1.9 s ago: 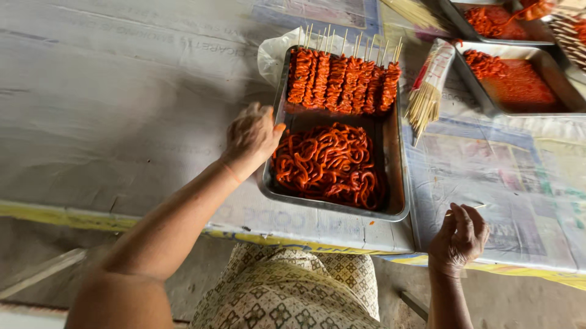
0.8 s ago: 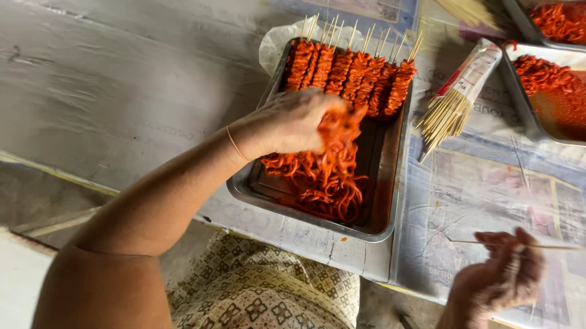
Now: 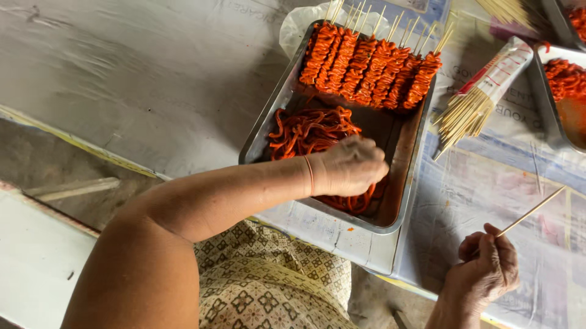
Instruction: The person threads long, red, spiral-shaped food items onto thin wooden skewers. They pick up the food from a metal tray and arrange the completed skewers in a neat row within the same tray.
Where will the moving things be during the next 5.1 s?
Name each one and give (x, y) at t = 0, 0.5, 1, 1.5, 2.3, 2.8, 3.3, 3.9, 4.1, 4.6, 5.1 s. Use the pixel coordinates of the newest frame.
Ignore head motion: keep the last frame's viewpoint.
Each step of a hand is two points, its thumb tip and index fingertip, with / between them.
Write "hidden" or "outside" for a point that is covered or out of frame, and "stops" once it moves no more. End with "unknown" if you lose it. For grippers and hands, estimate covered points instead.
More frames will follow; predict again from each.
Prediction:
thin wooden skewer: (522, 219) (580, 189) (460, 80) (392, 100) (386, 100) (388, 102) (393, 99) (392, 105) (392, 104) (389, 102) (402, 101)
long red food strand: hidden (371, 94) (356, 98) (353, 97) (347, 98) (350, 98) (357, 94) (347, 90) (349, 88) (364, 87) (358, 89)
left hand: (370, 174)/(366, 175) (397, 59)/(409, 49) (375, 62)/(381, 64) (365, 60)/(371, 61) (360, 59)/(365, 56) (363, 61)/(370, 60) (367, 82)/(372, 80) (362, 64)/(367, 63) (362, 64)/(367, 63) (371, 72)/(376, 74) (366, 67)/(371, 69)
right hand: (488, 238)/(487, 229) (564, 191)/(554, 184) (448, 119)/(449, 114) (406, 130)/(404, 123) (403, 130)/(400, 126) (401, 130)/(398, 125) (407, 129)/(404, 125) (412, 133)/(416, 126) (410, 133)/(414, 126) (403, 130)/(404, 124) (419, 130)/(423, 123)

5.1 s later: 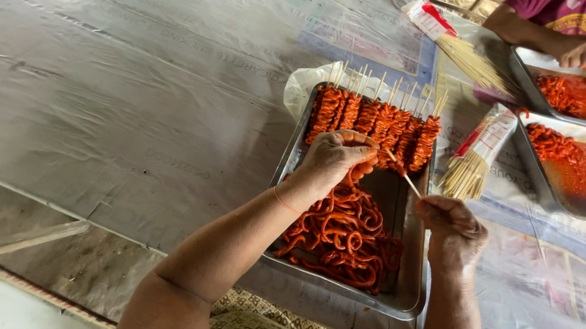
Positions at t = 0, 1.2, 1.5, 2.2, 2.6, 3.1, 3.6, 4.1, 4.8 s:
long red food strand: (363, 167) (380, 163) (368, 161) (374, 162) (385, 156) (373, 158) (376, 157) (382, 150) (378, 156)
left hand: (371, 147)/(375, 148) (378, 161)/(380, 160) (369, 144)/(373, 142) (376, 148)/(378, 146) (373, 153)/(377, 152) (366, 140)/(369, 136) (373, 145)/(378, 143) (368, 142)/(372, 143) (370, 144)/(372, 140)
right hand: (424, 207)/(428, 200) (433, 203)/(430, 203) (435, 206)/(437, 203) (424, 203)/(426, 200) (436, 201)/(439, 200) (428, 203)/(437, 201) (416, 202)/(419, 196) (431, 201)/(435, 196) (422, 202)/(429, 197)

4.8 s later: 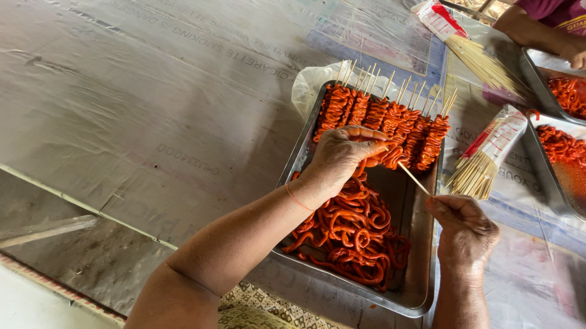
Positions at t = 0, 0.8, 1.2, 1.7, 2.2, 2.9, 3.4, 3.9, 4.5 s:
long red food strand: (388, 156) (396, 155) (390, 157) (388, 157) (398, 157) (390, 157) (392, 159) (403, 171) (403, 172)
left hand: (380, 144)/(383, 140) (379, 142)/(383, 141) (378, 139)/(381, 137) (383, 147)/(386, 145) (380, 143)/(382, 141) (380, 143)/(383, 139) (386, 142)/(394, 137) (408, 164)/(411, 168) (404, 160)/(407, 159)
right hand: (432, 204)/(439, 199) (442, 203)/(446, 199) (436, 203)/(442, 200) (430, 202)/(434, 198) (440, 204)/(446, 199) (432, 204)/(440, 200) (428, 205)/(431, 201) (426, 209)/(423, 204) (424, 209)/(420, 204)

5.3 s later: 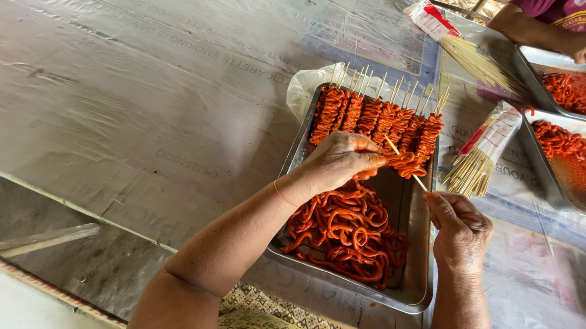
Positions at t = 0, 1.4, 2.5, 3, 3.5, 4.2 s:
long red food strand: (405, 164) (404, 165) (396, 163) (399, 164) (401, 164) (390, 156)
left hand: (384, 160)/(387, 159) (371, 137)/(375, 137) (385, 153)/(387, 155) (373, 135)/(377, 138) (370, 131)/(374, 129) (382, 142)/(385, 140)
right hand: (434, 197)/(431, 198) (440, 197)/(444, 195) (428, 196)/(430, 196) (434, 196)/(442, 195) (437, 195)/(444, 199) (421, 194)/(422, 191)

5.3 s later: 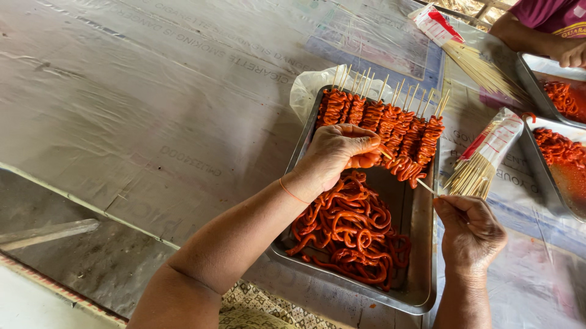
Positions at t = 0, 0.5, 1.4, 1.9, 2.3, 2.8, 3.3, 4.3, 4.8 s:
thin wooden skewer: (410, 174) (402, 171) (402, 163) (401, 163) (394, 167) (391, 171) (393, 168) (388, 164) (475, 143)
long red food strand: (403, 168) (397, 163) (399, 157) (400, 156) (393, 163) (393, 170) (404, 185) (399, 177) (475, 157)
left hand: (373, 137)/(376, 138) (379, 143)/(380, 141) (399, 167)/(401, 163) (401, 176)/(405, 165) (406, 190)/(404, 185) (393, 153)/(397, 157) (409, 180)/(409, 173) (402, 198)/(395, 186) (354, 182)/(352, 187)
right hand: (438, 201)/(445, 200) (423, 202)/(429, 199) (419, 204)/(412, 202) (417, 208)/(412, 203) (413, 210)/(409, 205) (413, 211)/(410, 206) (416, 211)/(412, 206) (423, 203)/(422, 203) (475, 189)/(475, 196)

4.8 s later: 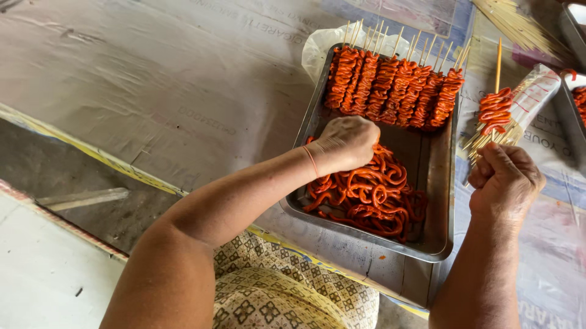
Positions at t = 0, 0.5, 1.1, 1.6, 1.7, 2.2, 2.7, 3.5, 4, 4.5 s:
thin wooden skewer: (496, 96) (505, 96) (523, 97) (494, 97) (491, 98) (453, 106) (412, 123) (403, 131) (403, 128) (408, 133)
long red food strand: (495, 111) (504, 111) (519, 112) (492, 114) (490, 114) (455, 118) (422, 134) (411, 138) (413, 138) (419, 140)
long red food strand: hidden (415, 87) (368, 147) (366, 140) (366, 138) (365, 133) (362, 123) (367, 120) (360, 133) (351, 123)
left hand: (366, 141)/(365, 147) (458, 26)/(465, 35) (369, 144)/(359, 155) (393, 161)/(387, 163) (393, 164)/(387, 164) (378, 109)/(382, 106) (363, 91)/(367, 90) (364, 88)/(369, 86) (378, 102)/(384, 100) (366, 93)/(375, 92)
right hand: (493, 145)/(492, 152) (500, 144)/(502, 151) (510, 148)/(508, 156) (488, 147)/(490, 153) (486, 147)/(487, 152) (463, 148)/(459, 154) (440, 155)/(434, 157) (430, 158)/(426, 161) (432, 156)/(425, 161) (442, 156)/(444, 154)

